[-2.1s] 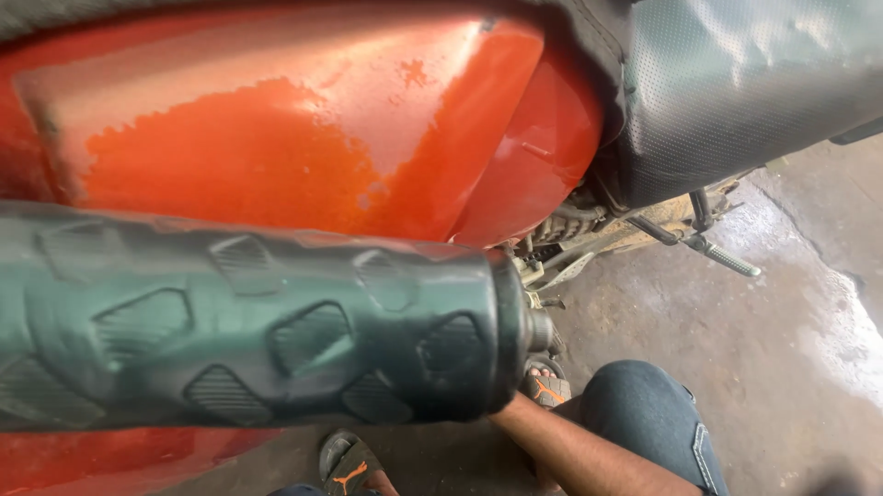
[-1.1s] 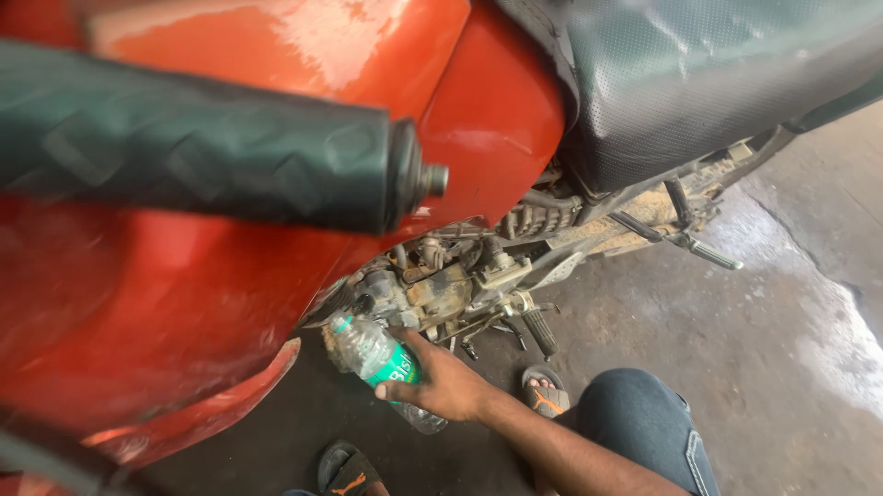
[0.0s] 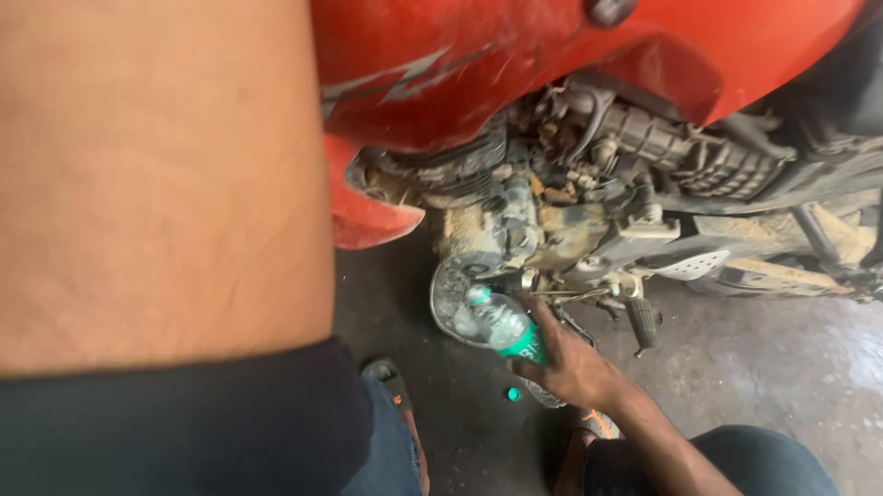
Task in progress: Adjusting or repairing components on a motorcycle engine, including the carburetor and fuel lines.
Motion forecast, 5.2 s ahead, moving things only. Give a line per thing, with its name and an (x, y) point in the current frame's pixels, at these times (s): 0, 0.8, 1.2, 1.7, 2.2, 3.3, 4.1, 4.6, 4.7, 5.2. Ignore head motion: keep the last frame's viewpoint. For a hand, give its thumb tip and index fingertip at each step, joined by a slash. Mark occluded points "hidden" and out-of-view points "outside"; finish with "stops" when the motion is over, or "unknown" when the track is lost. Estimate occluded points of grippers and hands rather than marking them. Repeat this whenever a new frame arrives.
clear plastic bottle with green label: (515, 340) (522, 407) (491, 414) hidden hidden (594, 391) stops
right hand: (507, 367)/(523, 295) (523, 430)/(510, 360) (522, 425)/(510, 396) (586, 250)/(582, 226) (586, 163)/(597, 146) (589, 155)/(603, 140) (594, 159)/(607, 162) (618, 170)/(636, 171) (630, 162)/(633, 165) (615, 189)/(611, 181)

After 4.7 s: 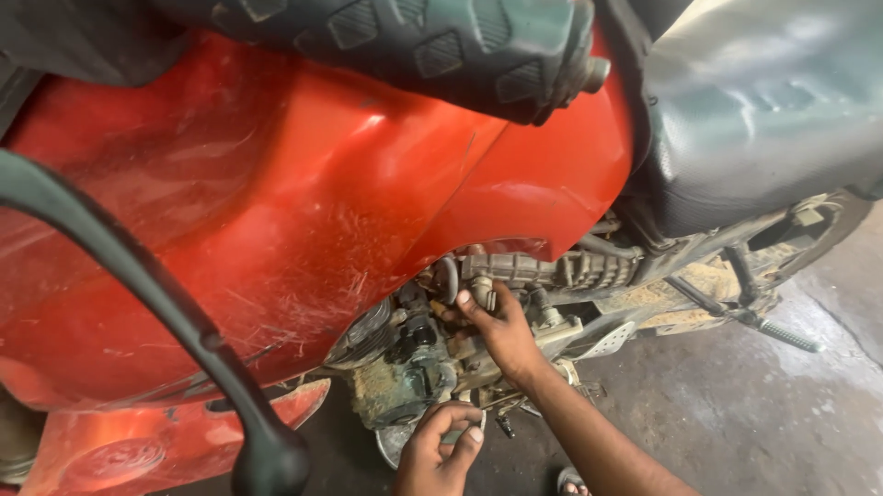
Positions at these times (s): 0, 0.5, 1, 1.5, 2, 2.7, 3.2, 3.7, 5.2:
curved gray fuel hose: (451, 276) (451, 276) (450, 276) (461, 270) hidden hidden hidden hidden (376, 294)
left hand: (477, 432)/(479, 415) (474, 420)/(476, 406) (480, 428)/(477, 409) (486, 442)/(485, 424) (488, 454)/(487, 429) (497, 478)/(496, 450) (497, 487)/(495, 454) outside/(493, 471) (426, 444)/(431, 416)
right hand: (456, 299)/(473, 281) (454, 325)/(454, 311) (447, 315)/(463, 266) (458, 287)/(471, 250) (435, 293)/(438, 252) (448, 281)/(453, 247) (437, 285)/(443, 243) (420, 319)/(384, 311) unknown

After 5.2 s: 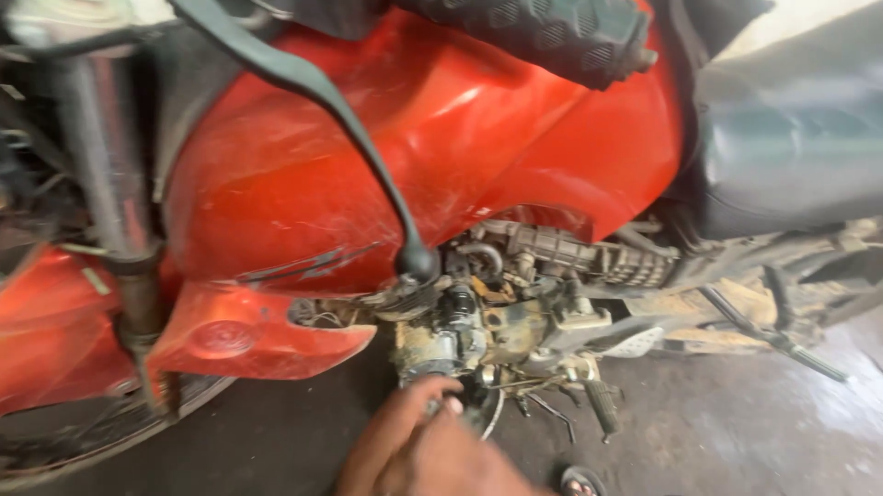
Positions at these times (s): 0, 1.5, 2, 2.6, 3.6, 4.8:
long screwdriver with green handle: hidden (418, 357) (419, 335) (456, 320) (455, 317) (482, 383)
left hand: (450, 417)/(456, 394) (411, 343)/(425, 342) (345, 336)/(350, 331) (360, 333)/(364, 336) (366, 333)/(371, 332) (460, 432)/(466, 408)

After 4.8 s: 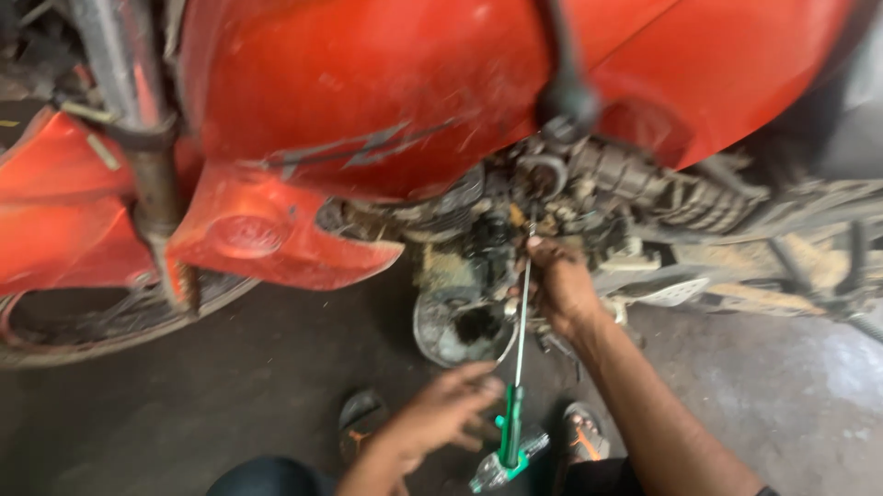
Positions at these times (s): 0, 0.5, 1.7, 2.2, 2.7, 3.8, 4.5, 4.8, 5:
long screwdriver with green handle: (520, 344) (511, 335) (512, 326) (498, 307) (498, 309) (493, 301) (487, 315) (496, 308) (504, 307)
left hand: (491, 390)/(499, 367) (513, 383)/(516, 398) (506, 377)/(515, 390) (479, 352)/(478, 346) (478, 349)/(491, 361) (398, 343)/(424, 335) (403, 343)/(450, 347) (443, 327)/(459, 321) (454, 326)/(474, 325)
right hand: (539, 241)/(521, 246) (529, 237)/(518, 243) (528, 235)/(521, 240) (518, 249)/(510, 258) (510, 261)/(499, 270) (446, 417)/(442, 395) (479, 429)/(475, 404) (476, 426)/(457, 393) (485, 404)/(466, 343)

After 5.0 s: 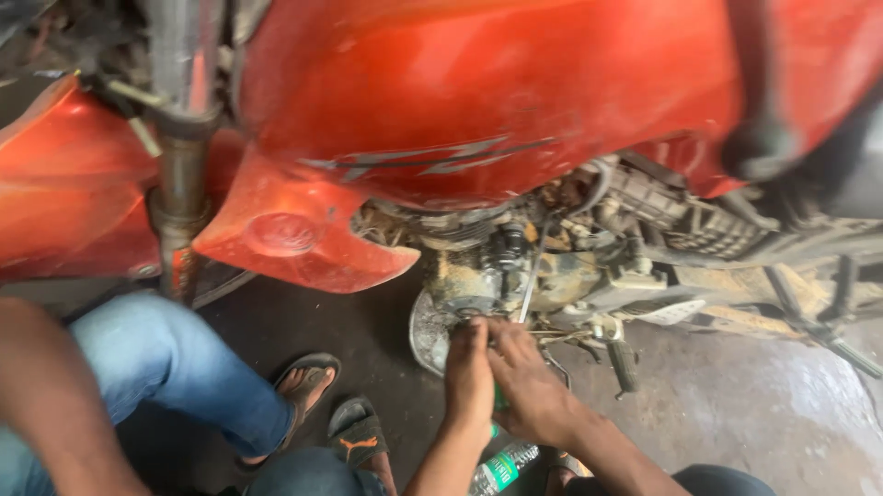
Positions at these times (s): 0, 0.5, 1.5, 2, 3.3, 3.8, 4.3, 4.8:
long screwdriver with green handle: (526, 310) (521, 316) (528, 316) (521, 303) (510, 285) (508, 289) (511, 303) (514, 305)
left hand: (475, 326)/(493, 326) (522, 376)/(516, 360) (528, 379)/(522, 356) (508, 359)/(498, 332) (487, 343)/(486, 332) (483, 350)/(480, 332) (480, 342)/(482, 346) (431, 341)/(443, 327)
right hand: (500, 406)/(485, 343) (533, 273)/(532, 256) (543, 260)/(537, 255) (547, 256)/(541, 251) (490, 346)/(477, 312) (493, 351)/(476, 316) (487, 358)/(470, 326) (465, 407)/(457, 385)

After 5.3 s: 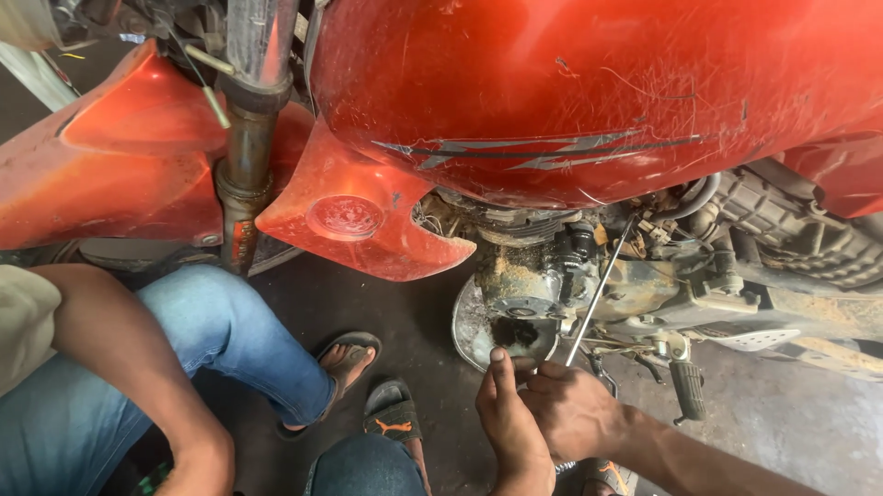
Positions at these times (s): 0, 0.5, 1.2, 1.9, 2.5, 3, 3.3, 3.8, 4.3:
left hand: (495, 354)/(529, 362) (493, 355)/(540, 368) (537, 328)/(551, 323) (568, 345)/(582, 367) (593, 386)/(581, 382) (578, 399)/(568, 371) (577, 402)/(569, 361) (570, 397)/(563, 362) (567, 374)/(553, 342)
right hand: (536, 441)/(529, 417) (548, 453)/(538, 422) (577, 424)/(575, 400) (597, 401)/(568, 346) (630, 230)/(612, 216) (639, 232)/(625, 213) (636, 229)/(623, 212) (636, 227)/(630, 214) (638, 237)/(618, 231)

